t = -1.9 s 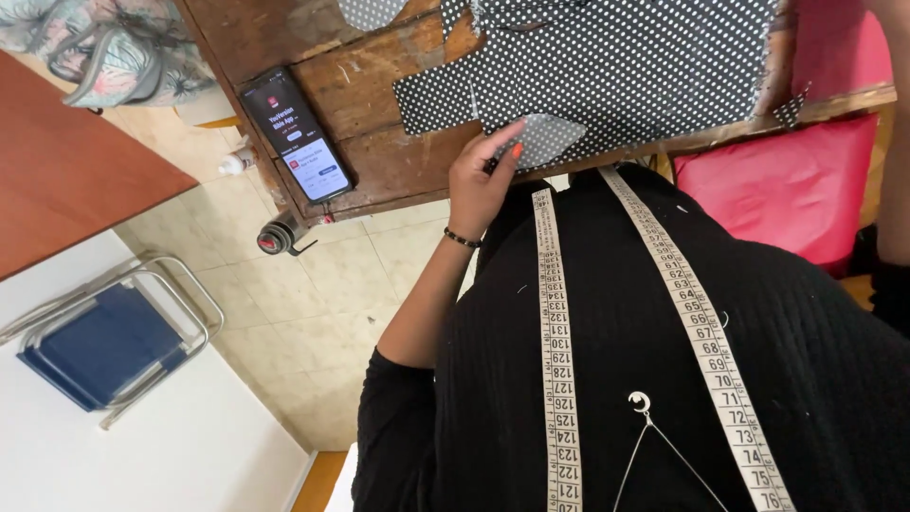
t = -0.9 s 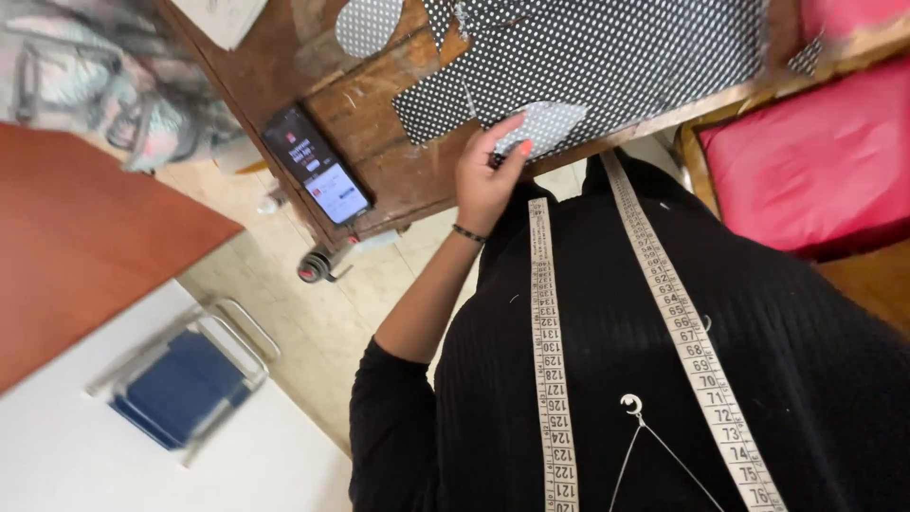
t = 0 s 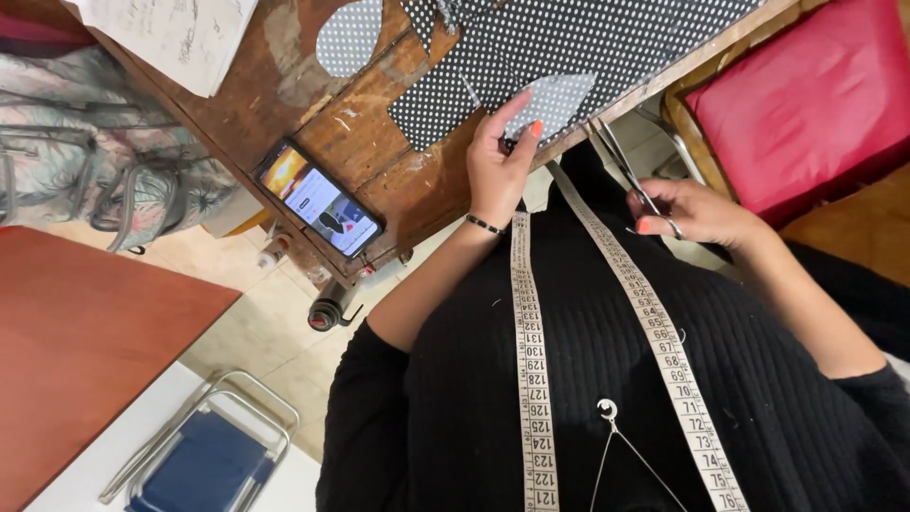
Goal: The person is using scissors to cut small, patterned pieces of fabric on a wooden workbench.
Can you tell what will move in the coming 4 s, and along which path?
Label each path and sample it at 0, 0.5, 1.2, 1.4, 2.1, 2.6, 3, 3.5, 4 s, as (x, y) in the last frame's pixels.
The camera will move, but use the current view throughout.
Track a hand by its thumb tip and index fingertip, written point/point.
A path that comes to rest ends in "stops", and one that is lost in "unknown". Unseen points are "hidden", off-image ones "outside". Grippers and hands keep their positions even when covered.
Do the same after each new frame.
metal scissors: (631, 179) (823, 17) outside outside (619, 142) (536, 23) outside outside outside
grey dotted teardrop fabric piece: (553, 105) (555, 105) (531, 107) (527, 104) (550, 108) hidden hidden hidden hidden
large black polka-dot fabric: (611, 37) (611, 37) (611, 37) (611, 37) (597, 4) outside outside outside outside
left hand: (537, 128)/(526, 94) (537, 128)/(526, 95) (514, 129)/(500, 88) (511, 126)/(490, 89) (546, 154)/(523, 116) (498, 102)/(492, 104) (474, 67)/(452, 80) (498, 50)/(452, 34) (526, 40)/(511, 25)
right hand: (638, 228)/(644, 221) (717, 48)/(788, 34) outside outside (604, 135)/(620, 111) (576, 56)/(579, 24) (543, 15)/outside (538, 16)/outside (537, 8)/outside

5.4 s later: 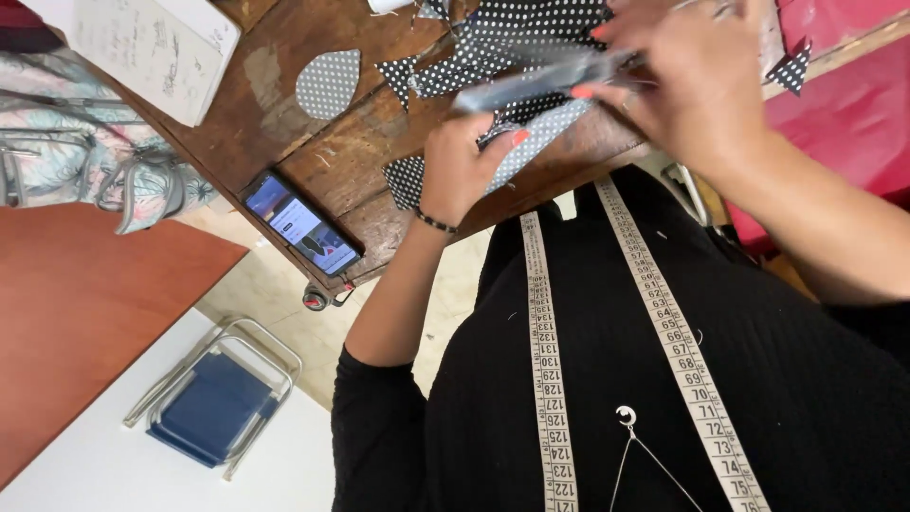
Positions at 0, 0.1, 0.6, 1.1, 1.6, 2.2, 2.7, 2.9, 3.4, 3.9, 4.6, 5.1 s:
metal scissors: (572, 73) (651, 100) (605, 183) (588, 160) (570, 150) (552, 128) outside (741, 13) hidden hidden hidden hidden
grey dotted teardrop fabric piece: hidden hidden hidden hidden hidden hidden hidden hidden hidden (483, 187) (498, 167) (332, 230)
large black polka-dot fabric: (547, 40) (568, 48) (560, 65) (551, 58) (557, 49) (551, 49) (568, 75) stops
small black polka-dot fabric panel: hidden hidden hidden hidden hidden hidden (516, 149) (491, 168) (478, 174) (512, 217) (501, 212) (502, 177)
left hand: (519, 133)/(480, 148) (521, 130)/(481, 150) (519, 132)/(483, 148) (512, 133)/(476, 147) (511, 149)/(505, 139) (506, 162)/(502, 130) (514, 171)/(484, 111) (485, 191)/(446, 136) (466, 210)/(435, 178) (453, 226)/(466, 219) (477, 190)/(485, 176) (312, 256)/(304, 233)
right hand: (602, 97)/(624, 36) (629, 176)/(649, 117) (631, 233)/(636, 223) (607, 219)/(631, 207) (596, 210)/(610, 188) (585, 191)/(611, 169) outside (543, 142)/(534, 118) (505, 152)/(504, 136) (547, 222)/(536, 229) (531, 232)/(520, 232) unknown

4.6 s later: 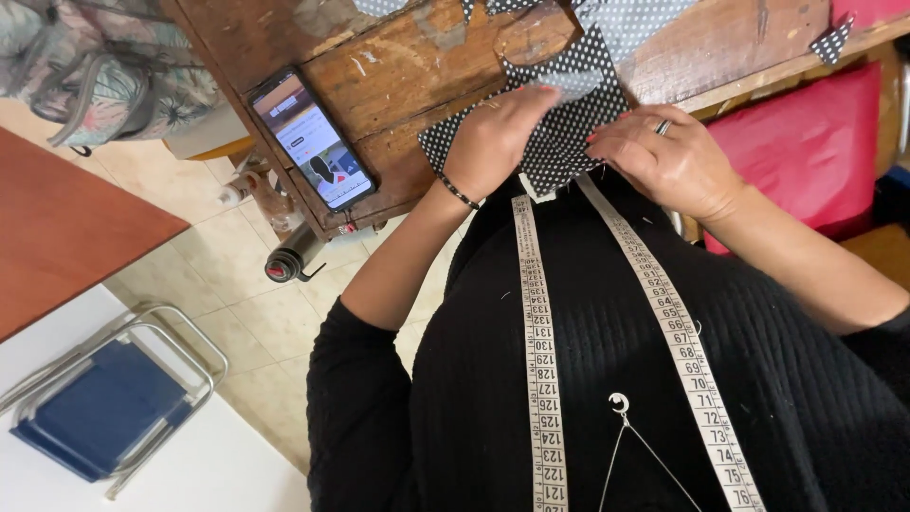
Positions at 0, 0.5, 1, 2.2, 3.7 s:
grey dotted teardrop fabric piece: (566, 85) (417, 79) (549, 136) hidden (528, 106)
small black polka-dot fabric panel: (566, 131) (572, 94) (577, 56) (494, 80) (497, 59)
left hand: (533, 115)/(553, 92) (384, 111)/(380, 80) (520, 129)/(523, 125) (503, 184)/(492, 183) (493, 97)/(503, 94)

